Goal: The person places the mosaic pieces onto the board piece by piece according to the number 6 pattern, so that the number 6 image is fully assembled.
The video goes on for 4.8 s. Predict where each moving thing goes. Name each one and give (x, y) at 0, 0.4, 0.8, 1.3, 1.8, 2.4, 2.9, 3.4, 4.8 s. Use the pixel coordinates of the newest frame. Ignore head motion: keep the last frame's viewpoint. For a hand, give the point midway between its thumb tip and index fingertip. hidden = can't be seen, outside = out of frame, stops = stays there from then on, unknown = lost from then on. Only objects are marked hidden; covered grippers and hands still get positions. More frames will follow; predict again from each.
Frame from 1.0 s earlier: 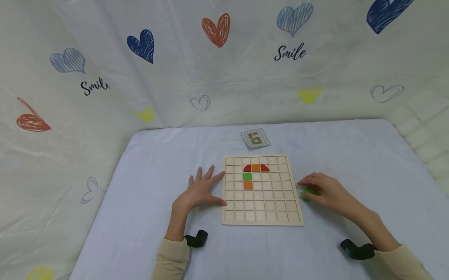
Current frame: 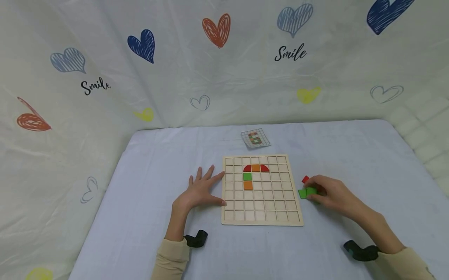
green square tile: (311, 191) (308, 188) (297, 185) (287, 183) (275, 183) (264, 184) (259, 184) stops
right hand: (312, 194) (313, 190) (305, 187) (293, 184) (282, 184) (270, 186) (265, 186) (264, 187) (303, 187)

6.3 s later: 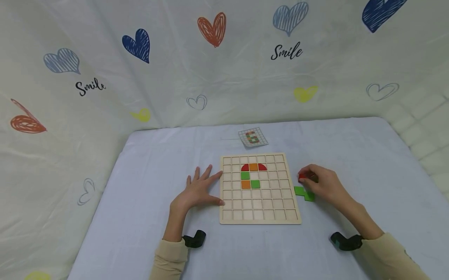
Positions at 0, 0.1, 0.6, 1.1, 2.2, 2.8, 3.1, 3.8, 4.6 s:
red quarter-circle tile: (302, 178) (301, 178) (291, 179) (277, 180) (265, 184) stops
right hand: (307, 179) (306, 178) (295, 179) (282, 178) (271, 183) (280, 183) (291, 185) (301, 192) (303, 189)

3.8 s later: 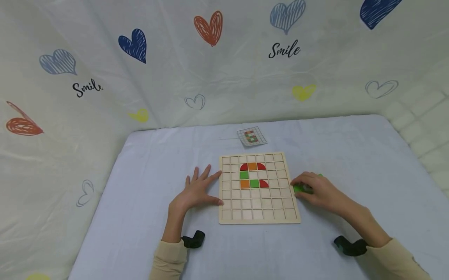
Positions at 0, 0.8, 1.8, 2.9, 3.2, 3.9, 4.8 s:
green square tile: (298, 188) (299, 185) (291, 183) (268, 191) stops
right hand: (300, 191) (302, 188) (299, 186) (275, 194) (271, 194) (272, 195) (309, 196)

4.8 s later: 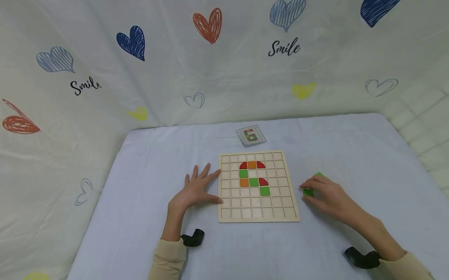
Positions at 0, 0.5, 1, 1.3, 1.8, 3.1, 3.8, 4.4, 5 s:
red quarter-circle tile: (315, 184) (315, 184) (315, 184) (313, 185) (308, 184) (298, 184) (279, 193) (271, 199) (267, 201)
right hand: (308, 195) (323, 197) (323, 189) (323, 189) (316, 187) (301, 188) (282, 198) (275, 202) (273, 203)

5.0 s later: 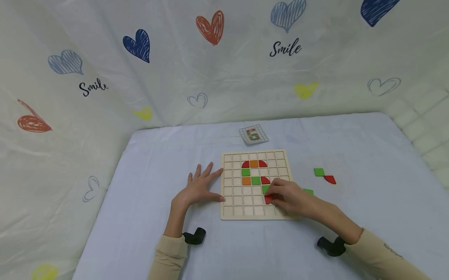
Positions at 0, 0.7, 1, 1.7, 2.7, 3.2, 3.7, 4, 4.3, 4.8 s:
green square tile: (309, 191) (309, 191) (309, 191) (308, 192) (305, 189) (295, 190) (281, 192) (272, 193) (265, 196) (259, 199)
right hand: (275, 201) (274, 202) (284, 199) (312, 198) (309, 193) (302, 193) (286, 196) (277, 197) (269, 199) (262, 202)

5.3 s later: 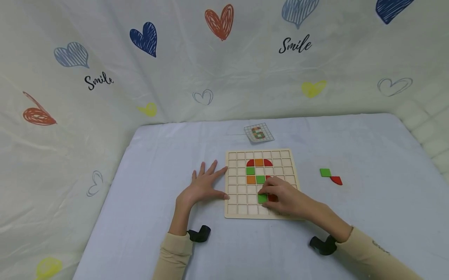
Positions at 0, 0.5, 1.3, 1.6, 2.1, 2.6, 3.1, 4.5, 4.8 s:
red quarter-circle tile: (337, 180) (337, 180) (336, 179) (336, 179) (336, 178) (336, 178) (334, 180) (273, 186) (262, 190)
right hand: (267, 202) (277, 198) (324, 185) (340, 181) (345, 181) (342, 180) (340, 184) (277, 188) (266, 192)

